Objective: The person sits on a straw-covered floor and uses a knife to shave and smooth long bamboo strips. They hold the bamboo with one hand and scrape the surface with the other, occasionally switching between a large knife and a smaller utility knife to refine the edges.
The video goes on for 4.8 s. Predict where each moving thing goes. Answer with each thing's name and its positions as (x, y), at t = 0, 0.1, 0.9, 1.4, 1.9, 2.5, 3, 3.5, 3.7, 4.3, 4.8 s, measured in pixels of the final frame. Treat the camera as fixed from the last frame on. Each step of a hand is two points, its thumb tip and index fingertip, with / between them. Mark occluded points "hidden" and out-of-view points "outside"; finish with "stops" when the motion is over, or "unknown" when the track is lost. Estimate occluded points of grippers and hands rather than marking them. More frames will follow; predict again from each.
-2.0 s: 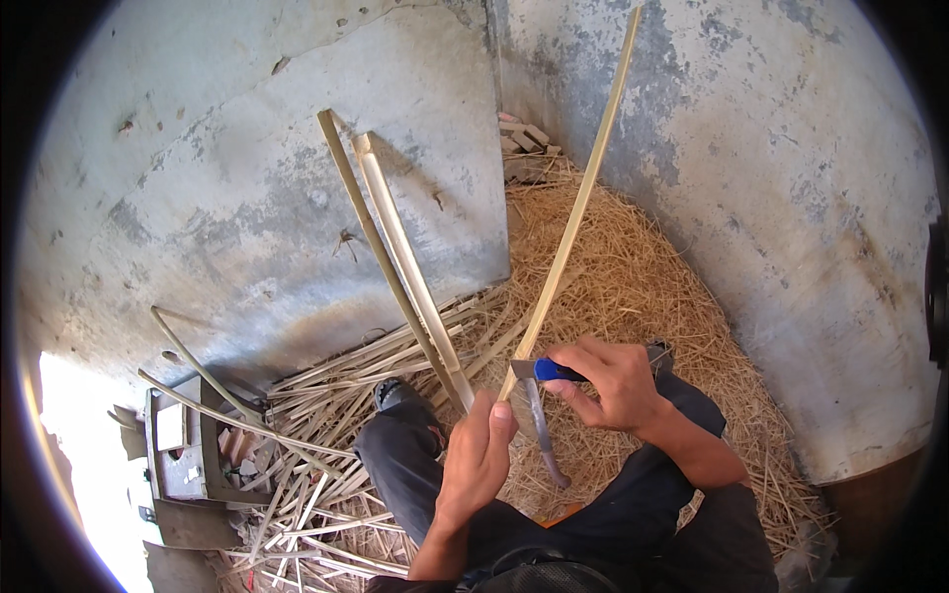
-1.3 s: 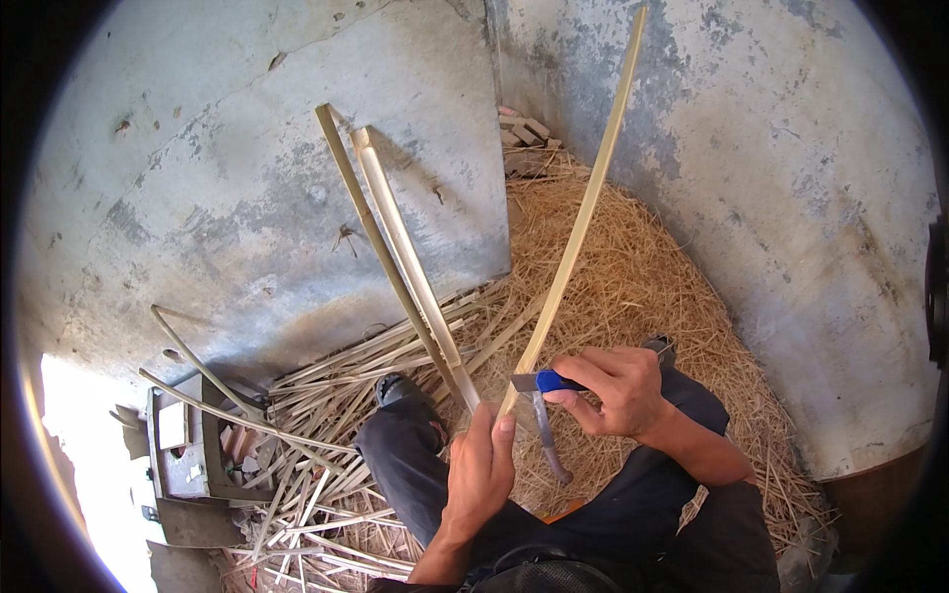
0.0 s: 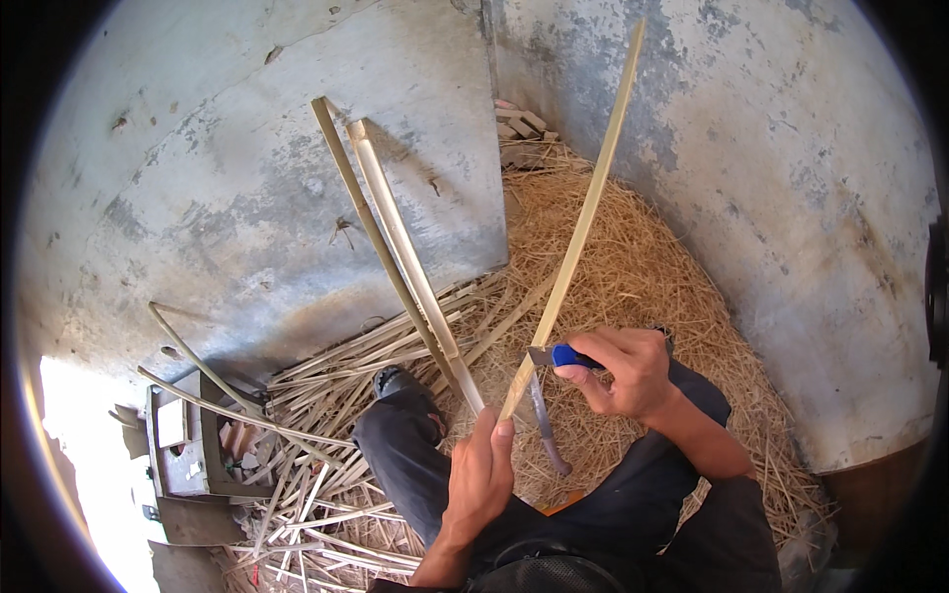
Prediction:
long pale bamboo strip: (572, 255) (571, 259) (567, 270) (569, 262) (560, 274) (541, 307) (554, 264) (560, 261) (562, 268) (541, 279) (569, 262)
blue utility knife: (568, 356) (566, 358) (553, 371) (555, 380) (559, 368) (605, 290) (535, 388) (546, 375) (556, 362) (589, 332) (548, 393)
left hand: (505, 421)/(506, 426) (504, 423)/(504, 431) (483, 434)/(515, 458) (494, 424)/(512, 447) (487, 438)/(504, 460) (468, 460)/(492, 488) (473, 424)/(506, 453) (493, 424)/(502, 440) (493, 432)/(500, 447) (485, 440)/(484, 444) (505, 425)/(501, 427)
right hand: (556, 374)/(569, 351) (556, 372)/(569, 349) (543, 386)/(554, 359) (544, 392)/(559, 370) (547, 383)/(565, 364) (593, 300)/(597, 291) (526, 405)/(540, 380) (534, 395)/(549, 373) (548, 368)/(564, 351) (572, 347)/(582, 327) (536, 410)/(547, 383)

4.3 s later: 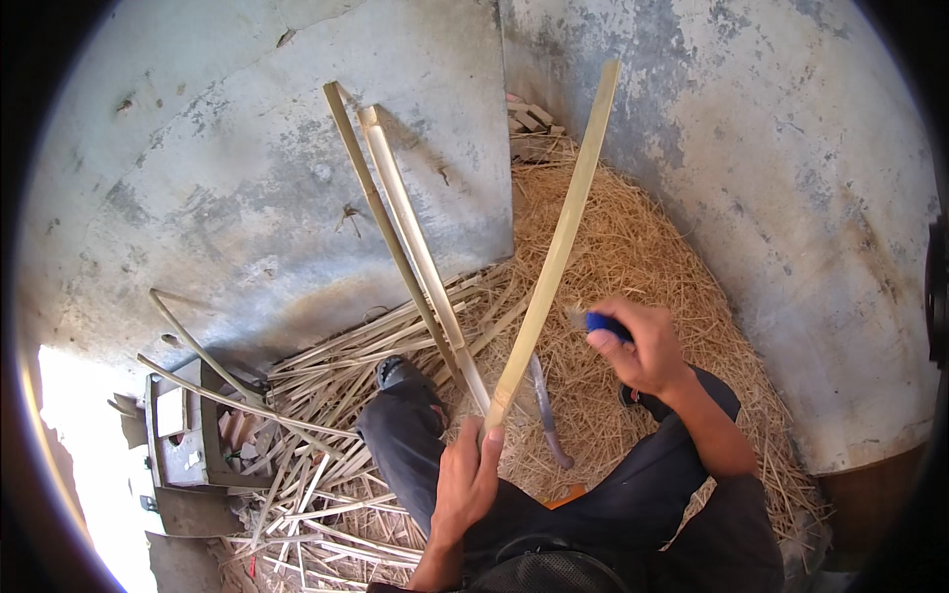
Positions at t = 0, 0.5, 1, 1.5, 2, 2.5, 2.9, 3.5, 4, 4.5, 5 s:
long pale bamboo strip: (553, 270) (581, 253) (572, 261) (563, 270) (568, 298) (570, 306) (567, 355) (498, 297) (550, 263) (594, 271) (584, 244)
blue utility knife: (602, 323) (559, 383) (554, 379) (557, 362) (619, 279) (612, 276) (683, 182) (606, 319) (606, 312) (612, 308) (566, 369)
left hand: (495, 431)/(492, 435) (516, 416)/(510, 418) (512, 416)/(509, 420) (504, 426)/(503, 433) (495, 452)/(492, 458) (502, 452)/(496, 460) (487, 489)/(481, 501) (461, 414)/(490, 429) (507, 392)/(529, 408) (521, 384)/(555, 406) (525, 386)/(539, 404)
right hand: (585, 338)/(594, 318) (547, 401)/(558, 374) (547, 390)/(558, 365) (561, 353)/(575, 336) (604, 290)/(616, 274) (599, 285)/(606, 269) (663, 177)/(667, 186) (609, 324)/(614, 319) (585, 326)/(575, 319) (574, 330)/(572, 328) (555, 386)/(564, 358)

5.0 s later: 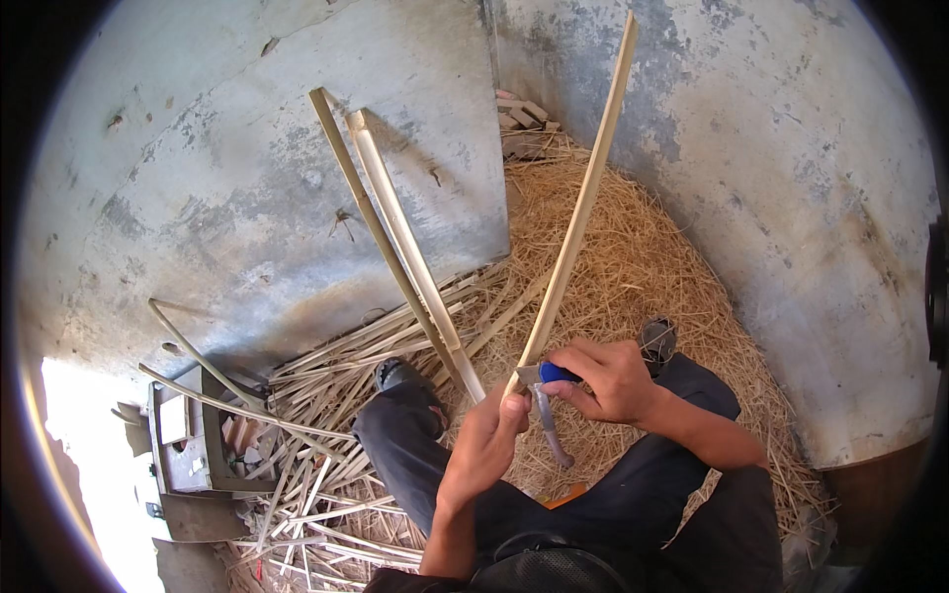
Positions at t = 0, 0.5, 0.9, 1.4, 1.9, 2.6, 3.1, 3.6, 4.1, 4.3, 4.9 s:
long pale bamboo strip: (572, 245) (571, 245) (564, 251) (554, 261) (549, 278) (558, 333) (507, 335) (550, 253) (573, 249) stops
blue utility knife: (556, 372) (555, 370) (555, 366) (560, 342) (574, 312) (623, 209) (631, 218) (544, 398) (548, 392) stops
left hand: (514, 391)/(531, 408) (517, 386)/(525, 405) (515, 395)/(519, 405) (502, 409)/(509, 419) (498, 429)/(501, 444) (491, 473)/(491, 488) (454, 470)/(472, 488) (493, 421)/(495, 425) (516, 416)/(506, 413) stops
right hand: (546, 390)/(554, 361) (542, 388)/(553, 364) (543, 381)/(556, 360) (549, 356)/(563, 337) (552, 334)/(570, 315) (608, 214)/(614, 212) (624, 218)/(634, 220) (532, 415)/(543, 387) (536, 409)/(548, 382) stops

